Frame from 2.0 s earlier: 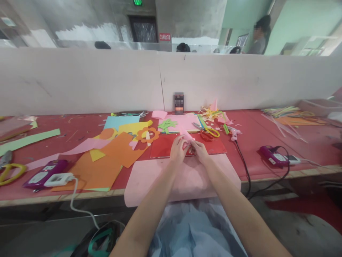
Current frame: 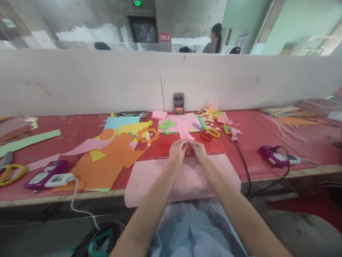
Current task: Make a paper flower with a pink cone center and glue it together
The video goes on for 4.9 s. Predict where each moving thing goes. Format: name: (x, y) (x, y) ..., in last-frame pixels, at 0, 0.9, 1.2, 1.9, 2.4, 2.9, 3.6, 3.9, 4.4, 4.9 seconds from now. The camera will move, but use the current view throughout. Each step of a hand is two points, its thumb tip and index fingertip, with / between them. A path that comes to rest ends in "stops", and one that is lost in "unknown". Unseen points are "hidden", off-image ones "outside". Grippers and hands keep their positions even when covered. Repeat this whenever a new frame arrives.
left hand: (187, 144)/(187, 144) (188, 145)/(188, 144) (187, 146)/(188, 144) (186, 144)/(186, 143) (186, 144)/(186, 144) (186, 144)/(185, 142) (187, 143)/(181, 133) stops

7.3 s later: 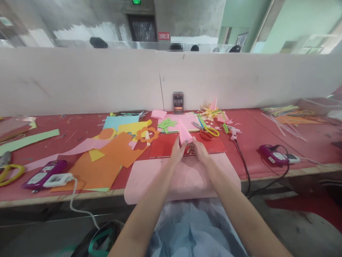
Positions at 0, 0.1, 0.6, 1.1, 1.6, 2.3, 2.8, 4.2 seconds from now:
left hand: (186, 141)/(183, 134) (187, 141)/(183, 135) (189, 143)/(184, 135) (188, 142)/(184, 135) (187, 140)/(183, 133) (184, 138)/(180, 133) (185, 139)/(180, 133) (186, 143)/(187, 143)

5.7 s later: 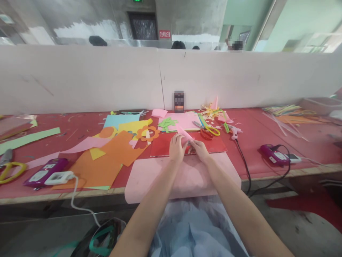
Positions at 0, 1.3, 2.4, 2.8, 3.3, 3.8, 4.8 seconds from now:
left hand: (186, 142)/(185, 138) (188, 141)/(180, 129) (182, 136)/(181, 134) (181, 136)/(179, 132) (189, 144)/(188, 140) stops

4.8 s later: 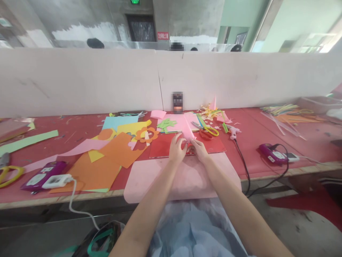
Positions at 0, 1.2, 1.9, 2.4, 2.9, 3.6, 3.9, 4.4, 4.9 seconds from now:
pink paper cone: (188, 133) (185, 134) (184, 134) (185, 133) (186, 134) (181, 135) (181, 134) (181, 135) (186, 131)
left hand: (186, 144)/(186, 142) (184, 142)/(184, 142) (185, 142)/(184, 139) (187, 142)/(187, 136) (180, 138)/(177, 132) (183, 138)/(181, 137) (184, 138)/(181, 135) (183, 139)/(181, 136) (187, 142)/(187, 140)

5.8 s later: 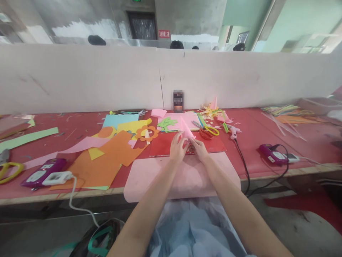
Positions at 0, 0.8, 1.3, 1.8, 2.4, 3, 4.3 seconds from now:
left hand: (188, 143)/(188, 141) (186, 144)/(187, 143) (187, 143)/(187, 141) (187, 143)/(187, 141) (185, 141)/(186, 142) (186, 142)/(184, 135) (187, 142)/(182, 133)

